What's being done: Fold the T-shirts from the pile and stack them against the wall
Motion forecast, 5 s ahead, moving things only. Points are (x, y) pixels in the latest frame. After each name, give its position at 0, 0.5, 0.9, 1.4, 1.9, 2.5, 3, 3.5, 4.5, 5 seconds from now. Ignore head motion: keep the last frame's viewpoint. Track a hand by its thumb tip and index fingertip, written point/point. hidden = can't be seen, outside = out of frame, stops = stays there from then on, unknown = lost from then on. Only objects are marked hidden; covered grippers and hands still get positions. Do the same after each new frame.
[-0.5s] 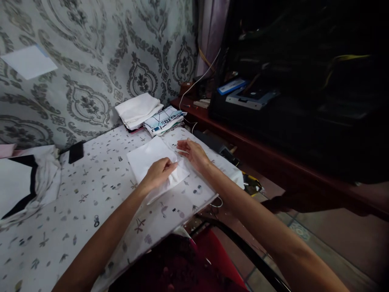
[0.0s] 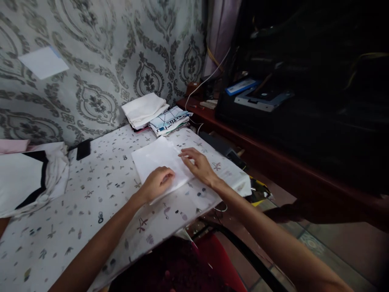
plain white T-shirt: (161, 166) (162, 171) (164, 169) (159, 166) (163, 168) (138, 190) (142, 189) (140, 178) (140, 105) (140, 106)
left hand: (171, 175)/(174, 176) (146, 154)/(146, 148) (153, 152)/(153, 144) (184, 188)/(188, 176) (151, 182)/(148, 181) (105, 194)/(104, 193) (119, 194)/(118, 191) (113, 178)/(112, 173) (129, 106)/(122, 101) (145, 113)/(142, 110)
right hand: (181, 156)/(177, 156) (160, 148)/(158, 142) (170, 142)/(166, 143) (180, 159)/(175, 157) (163, 143)/(163, 141) (165, 162)/(168, 159) (141, 155)/(143, 153) (146, 138)/(153, 138) (147, 89)/(148, 87) unknown

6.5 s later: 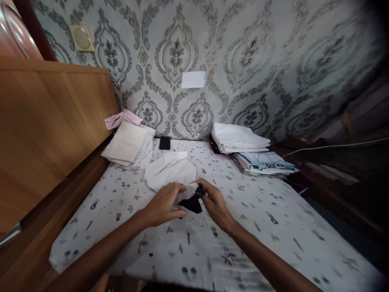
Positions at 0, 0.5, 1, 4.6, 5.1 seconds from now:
white printed T-shirt with black sleeves: (173, 178) (215, 197) (218, 183) (192, 214) (191, 213)
left hand: (187, 208)/(186, 196) (157, 183)/(158, 183) (137, 124)/(133, 127) (126, 237)/(106, 253) (126, 265)/(119, 245)
right hand: (196, 187)/(190, 188) (305, 220)/(274, 202) unknown

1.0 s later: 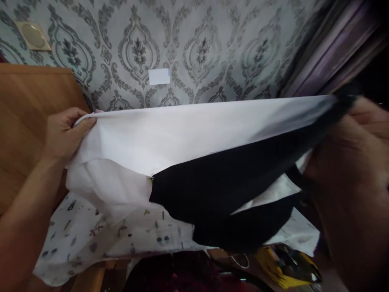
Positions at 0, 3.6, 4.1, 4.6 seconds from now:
white printed T-shirt with black sleeves: (188, 166) (183, 203) (183, 209) (186, 206)
left hand: (96, 118)/(94, 121) (102, 219)/(83, 236) (101, 238)/(96, 228) (132, 209)/(125, 209)
right hand: (312, 100)/(306, 118) (254, 240)/(250, 236) (261, 252)/(255, 245) (254, 249)/(241, 242)

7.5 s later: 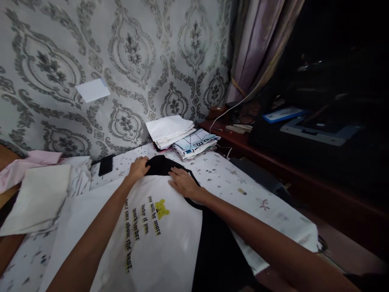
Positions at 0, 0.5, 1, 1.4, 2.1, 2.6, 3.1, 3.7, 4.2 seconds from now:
white printed T-shirt with black sleeves: (149, 235) (150, 232) (149, 229) (148, 229) (137, 238) (137, 251) (136, 256) (139, 253) (141, 249)
left hand: (149, 166)/(150, 161) (137, 151)/(137, 153) (121, 198)/(125, 188) (98, 191)/(100, 185) (76, 205)/(78, 206) (67, 248)/(83, 240) (100, 238)/(106, 228) (156, 223)/(158, 223) (164, 189)/(164, 179)
right hand: (169, 181)/(168, 173) (157, 171)/(157, 166) (155, 162)/(156, 154) (155, 160)/(151, 154) (159, 158)/(160, 153) (186, 200)/(183, 199) (194, 193)/(180, 190) (179, 168)/(179, 168) (181, 165)/(181, 167)

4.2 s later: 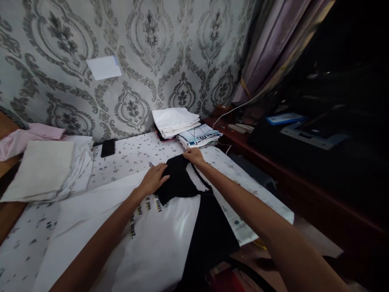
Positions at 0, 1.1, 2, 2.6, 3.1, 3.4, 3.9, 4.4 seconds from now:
white printed T-shirt with black sleeves: (143, 223) (148, 230) (147, 227) (147, 224) (145, 227) (143, 230) (141, 230) (139, 237)
left hand: (168, 174)/(168, 165) (156, 195)/(157, 181) (65, 221)/(71, 218) (77, 217)/(85, 206) (35, 221)/(47, 212) (96, 200)/(95, 187) (88, 203)/(88, 191) (169, 208)/(168, 195)
right hand: (184, 155)/(184, 156) (174, 158)/(172, 155) (75, 209)/(77, 212) (72, 217)/(66, 217) (75, 233)/(67, 228) (133, 172)/(131, 168) (169, 159)/(166, 157) (183, 192)/(182, 184)

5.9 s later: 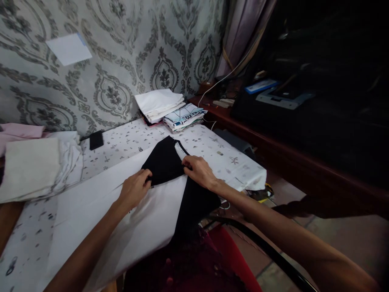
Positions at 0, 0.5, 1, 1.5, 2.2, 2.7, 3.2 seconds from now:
white printed T-shirt with black sleeves: (134, 211) (133, 211) (136, 208) (145, 204) (141, 205) (147, 200) (148, 201)
left hand: (147, 181)/(152, 178) (148, 184)/(150, 182) (165, 167)/(160, 156) (105, 180)/(102, 173) (54, 206)/(57, 198) (67, 196)/(61, 199) (65, 193)/(64, 194)
right hand: (187, 168)/(183, 166) (188, 176)/(186, 177) (157, 149)/(158, 142) (157, 150)/(158, 143) (160, 152)/(158, 148) (129, 160)/(127, 159) (162, 141)/(164, 141)

